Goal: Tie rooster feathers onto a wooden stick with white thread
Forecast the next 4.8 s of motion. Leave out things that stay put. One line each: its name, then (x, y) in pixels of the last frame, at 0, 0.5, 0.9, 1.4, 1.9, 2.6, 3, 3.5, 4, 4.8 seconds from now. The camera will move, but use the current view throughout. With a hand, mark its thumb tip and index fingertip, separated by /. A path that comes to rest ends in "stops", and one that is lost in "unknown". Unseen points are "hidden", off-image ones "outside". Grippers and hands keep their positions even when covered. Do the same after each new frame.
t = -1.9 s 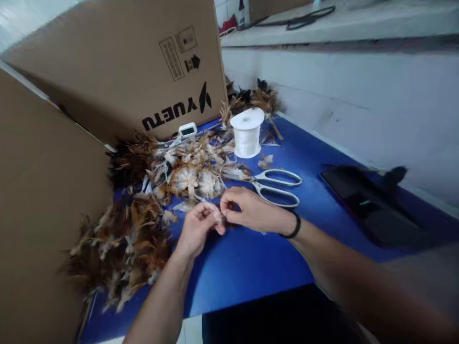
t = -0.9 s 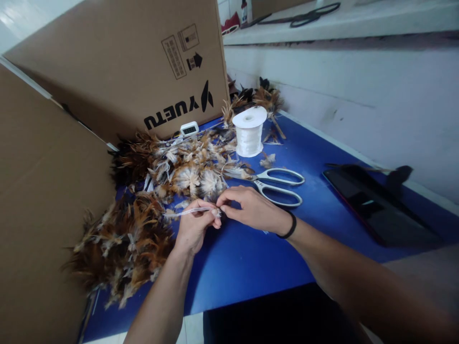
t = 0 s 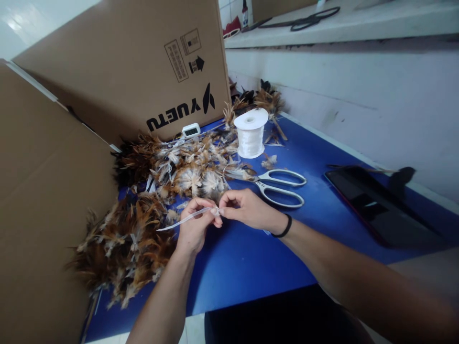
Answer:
short piece of white thread: (186, 219) (186, 232) (186, 234) (187, 235) (187, 231) (190, 235) (198, 241) (201, 239) (213, 235) (201, 237)
left hand: (218, 209)/(211, 207) (218, 209)/(211, 209) (218, 209)/(210, 209) (217, 208)/(208, 207) (217, 207)/(207, 206) (218, 208)/(208, 206) (216, 210)/(204, 206) (214, 209)/(200, 204) (216, 211)/(204, 205) (210, 206)/(196, 204)
right hand: (221, 212)/(223, 214) (221, 212)/(223, 215) (221, 212)/(221, 214) (220, 208)/(218, 211) (219, 209)/(218, 211) (221, 210)/(224, 213) (220, 209)/(221, 212) (216, 204)/(216, 207) (219, 207)/(217, 210) (221, 205)/(222, 209)

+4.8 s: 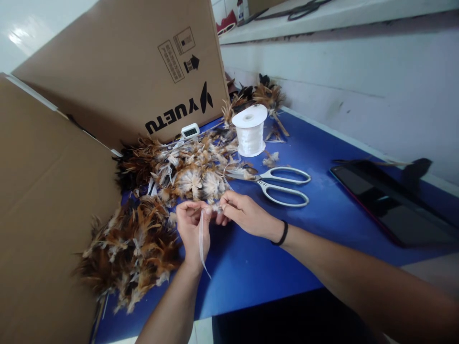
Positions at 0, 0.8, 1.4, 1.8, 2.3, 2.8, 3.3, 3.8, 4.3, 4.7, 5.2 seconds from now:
small brown feather bunch: (217, 211) (213, 207) (218, 212) (215, 216) (214, 215) (214, 218) (215, 223) (210, 225) (216, 228) stops
silver scissors: (270, 183) (270, 183) (270, 183) (263, 184) (275, 190) (308, 208) (283, 230) (268, 224) stops
short piece of white thread: (202, 241) (188, 235) (191, 205) (187, 208) (189, 207) (191, 207) (193, 206) (190, 206) (195, 205) stops
left hand: (210, 208)/(196, 207) (207, 205)/(194, 204) (213, 205)/(212, 200) (213, 205)/(210, 206) (215, 205)/(215, 199) (213, 205)/(217, 203) (214, 207)/(216, 207) (211, 209)/(213, 211) (218, 214)/(218, 214) (220, 214)/(219, 217) (221, 214)/(221, 217)
right hand: (222, 208)/(223, 212) (222, 206)/(222, 206) (221, 208)/(223, 217) (273, 188)/(266, 181) (296, 198)/(286, 181) (317, 238)/(293, 198) (283, 254)/(275, 226) (269, 249)/(262, 218) (268, 240)/(259, 213) (268, 238)/(262, 219) (268, 241)/(264, 225)

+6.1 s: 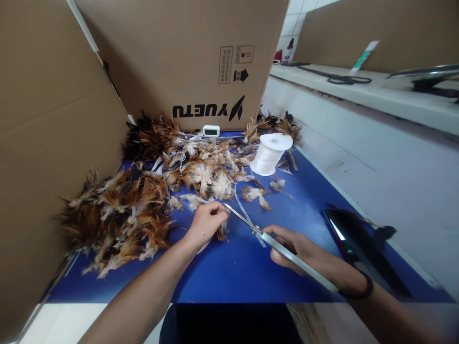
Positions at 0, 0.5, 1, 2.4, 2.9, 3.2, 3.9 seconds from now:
small brown feather bunch: (222, 228) (222, 230) (223, 232) (250, 208) (240, 202) (218, 222) (218, 222)
silver scissors: (265, 238) (267, 238) (269, 240) (282, 223) (284, 222) stops
thin wooden stick: hidden hidden hidden hidden outside (27, 319) outside
left hand: (227, 214)/(227, 218) (227, 216)/(226, 219) (227, 216)/(227, 221) (234, 204)/(225, 203) (181, 257)/(186, 245) (30, 337)/(23, 335) outside
right hand: (266, 253)/(266, 246) (267, 252)/(270, 252) (273, 244)/(264, 251) (270, 228)/(263, 215) (229, 216)/(241, 225) unknown

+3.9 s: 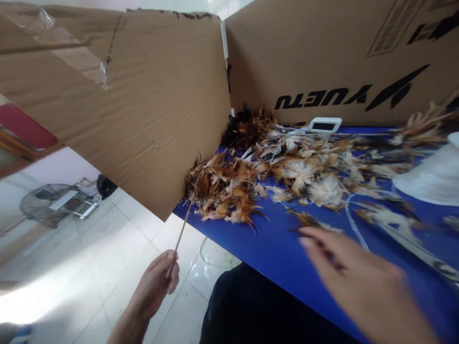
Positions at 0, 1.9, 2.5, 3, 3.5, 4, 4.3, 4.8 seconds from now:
thin wooden stick: (179, 239) (360, 257) (247, 220) (235, 192) (242, 187) stops
left hand: (176, 251)/(177, 260) (220, 169)/(220, 169) (275, 179)/(277, 177) (255, 171)/(259, 173) (259, 174)/(260, 178) (258, 174)/(260, 176) (259, 175)/(260, 176) (262, 176)/(263, 179)
right hand: (282, 248)/(274, 242) (338, 296)/(317, 285) (295, 254)/(283, 241) (244, 144)/(244, 143) (220, 152)/(217, 151) (231, 123)/(223, 121) (245, 126)/(241, 122) (245, 154)/(247, 151)

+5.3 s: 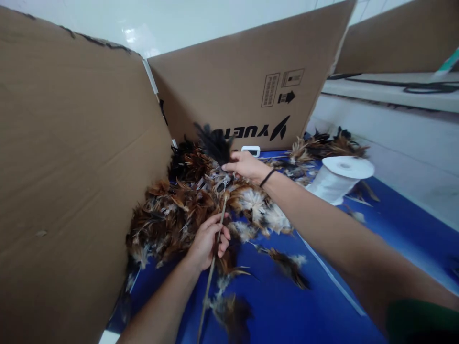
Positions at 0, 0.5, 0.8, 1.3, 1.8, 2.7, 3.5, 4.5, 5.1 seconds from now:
thin wooden stick: (213, 266) (210, 280) (210, 280) (208, 279) (201, 271) (195, 260) (179, 264) (175, 262) (171, 267)
black feather bunch: (215, 146) (233, 179) (234, 179) (223, 187) (197, 176) (185, 175) (155, 172) (147, 172) (137, 172)
left hand: (226, 222)/(228, 214) (225, 226)/(230, 223) (225, 224)/(229, 221) (219, 217)/(225, 223) (199, 209)/(201, 216) (190, 207)/(194, 212) (164, 206)/(167, 209) (158, 206)/(160, 209) (149, 205)/(149, 209)
right hand: (223, 168)/(226, 167) (227, 199)/(234, 197) (225, 202)/(232, 201) (215, 209)/(222, 210) (224, 185)/(220, 187) (249, 164)/(245, 160) (222, 177)/(217, 178) (180, 214)/(171, 216) (206, 180)/(200, 174)

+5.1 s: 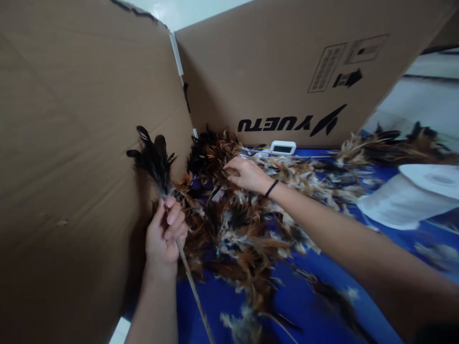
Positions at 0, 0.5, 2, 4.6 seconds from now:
thin wooden stick: (189, 275) (186, 269) (202, 279) (203, 279)
black feather bunch: (156, 162) (155, 162) (182, 170) (194, 161)
black feather bunch: hidden hidden (220, 170) (238, 133)
left hand: (168, 201)/(167, 206) (167, 200)/(168, 206) (189, 199)/(196, 204) (199, 203)/(208, 213)
right hand: (229, 176)/(223, 169) (193, 187)/(191, 183) (225, 161)/(214, 165) (239, 136)/(245, 141)

